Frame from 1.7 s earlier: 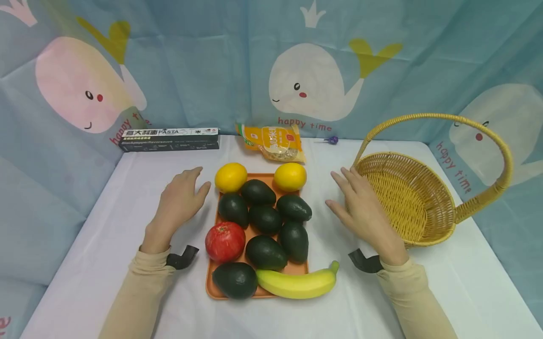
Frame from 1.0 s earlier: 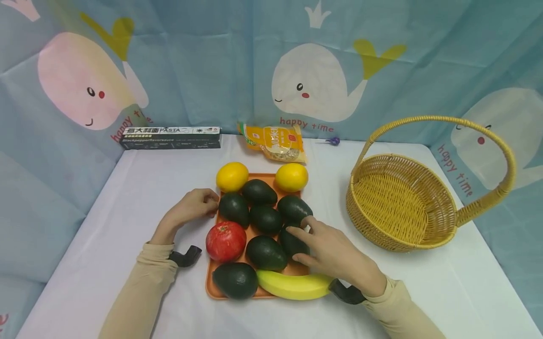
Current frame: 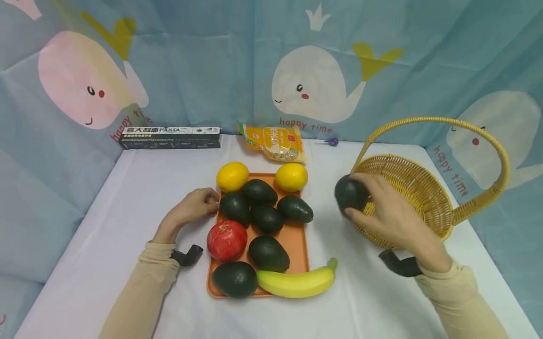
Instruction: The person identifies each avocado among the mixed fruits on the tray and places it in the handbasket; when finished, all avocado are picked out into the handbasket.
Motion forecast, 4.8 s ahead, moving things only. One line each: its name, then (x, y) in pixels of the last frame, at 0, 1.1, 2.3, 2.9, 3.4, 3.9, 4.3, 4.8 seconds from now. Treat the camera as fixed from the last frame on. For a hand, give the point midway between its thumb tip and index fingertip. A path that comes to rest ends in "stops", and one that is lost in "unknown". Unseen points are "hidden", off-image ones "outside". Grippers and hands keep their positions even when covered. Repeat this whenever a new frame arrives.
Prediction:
dark green avocado: (351, 194) hidden (367, 185) stops
dark green avocado: (295, 209) (295, 209) (338, 190) (389, 178) (387, 180) (391, 185) stops

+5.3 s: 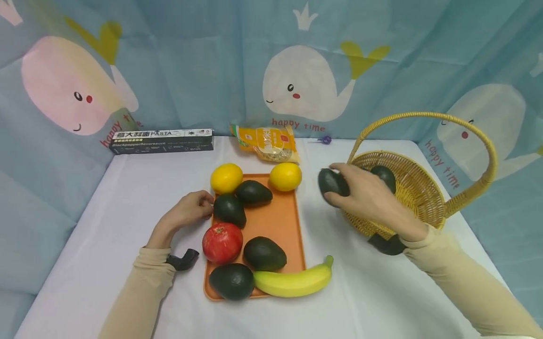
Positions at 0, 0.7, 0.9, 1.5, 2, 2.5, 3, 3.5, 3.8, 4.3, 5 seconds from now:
dark green avocado: (333, 186) (409, 197) stops
dark green avocado: (254, 192) (254, 192) (254, 192) (254, 192) (250, 193) (264, 191) (361, 180) (366, 206) stops
dark green avocado: (229, 210) (229, 210) (229, 210) (229, 210) (229, 210) (229, 210) (229, 210) (229, 210) (229, 210) (229, 210) (240, 206)
right hand: (323, 181) (407, 188) (410, 189) (307, 191) (241, 192) (253, 192) (349, 176) (353, 196) (351, 191) (258, 198) (229, 218)

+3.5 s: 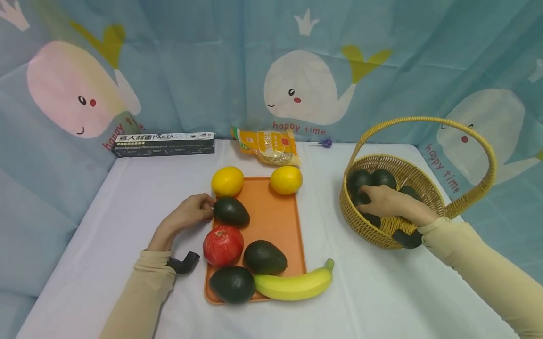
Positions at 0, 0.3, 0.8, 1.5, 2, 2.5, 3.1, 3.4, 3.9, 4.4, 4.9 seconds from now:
dark green avocado: (231, 212) (231, 212) (231, 212) (242, 208) (310, 192) (399, 203) (389, 213) stops
dark green avocado: (265, 258) (265, 258) (265, 258) (265, 258) (265, 258) (265, 258) (265, 258) (265, 258) (262, 257) (301, 223) (372, 208)
right hand: (354, 199) (352, 194) (259, 201) (230, 220) (300, 191) (388, 197) (374, 199) (316, 211) (250, 262) (292, 225) (367, 201)

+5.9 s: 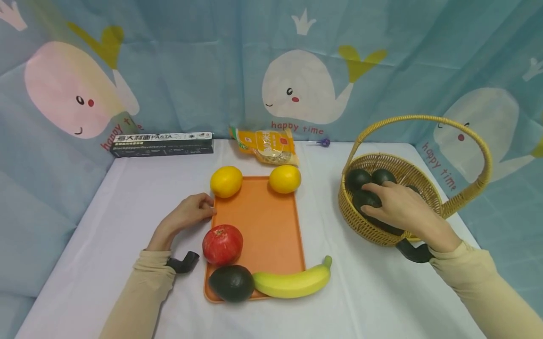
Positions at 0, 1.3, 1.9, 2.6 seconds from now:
dark green avocado: (369, 202) (386, 207) (386, 207) hidden
dark green avocado: (232, 282) (232, 282) (230, 283) (358, 188)
right hand: (359, 200) (238, 258) (222, 293) (345, 189)

